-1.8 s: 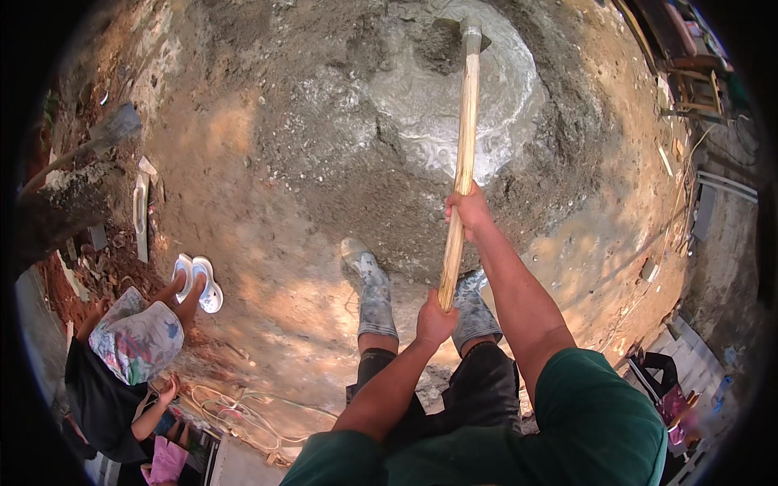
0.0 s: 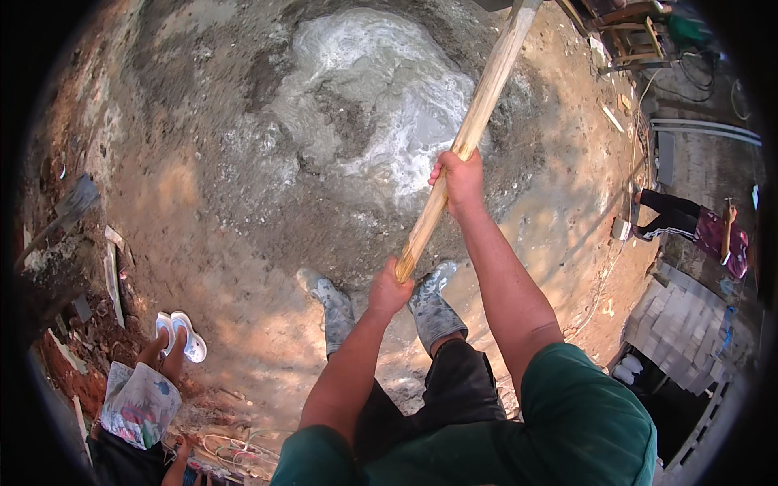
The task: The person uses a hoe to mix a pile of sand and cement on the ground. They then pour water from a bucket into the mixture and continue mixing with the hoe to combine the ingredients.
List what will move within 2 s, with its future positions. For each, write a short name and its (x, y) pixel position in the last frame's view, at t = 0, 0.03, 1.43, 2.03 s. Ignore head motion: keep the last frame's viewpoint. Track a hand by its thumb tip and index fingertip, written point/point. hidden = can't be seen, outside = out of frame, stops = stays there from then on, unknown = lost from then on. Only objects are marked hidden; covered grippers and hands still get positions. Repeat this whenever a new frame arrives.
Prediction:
hoe with long wooden handle: (472, 128) (475, 117) (503, 141) (446, 193)
left hand: (406, 278)/(398, 267) (405, 263)/(397, 252) (440, 265)/(428, 253) (397, 335)/(387, 327)
right hand: (440, 157)/(449, 148) (445, 140)/(454, 132) (480, 152)/(486, 151) (420, 227)/(428, 220)

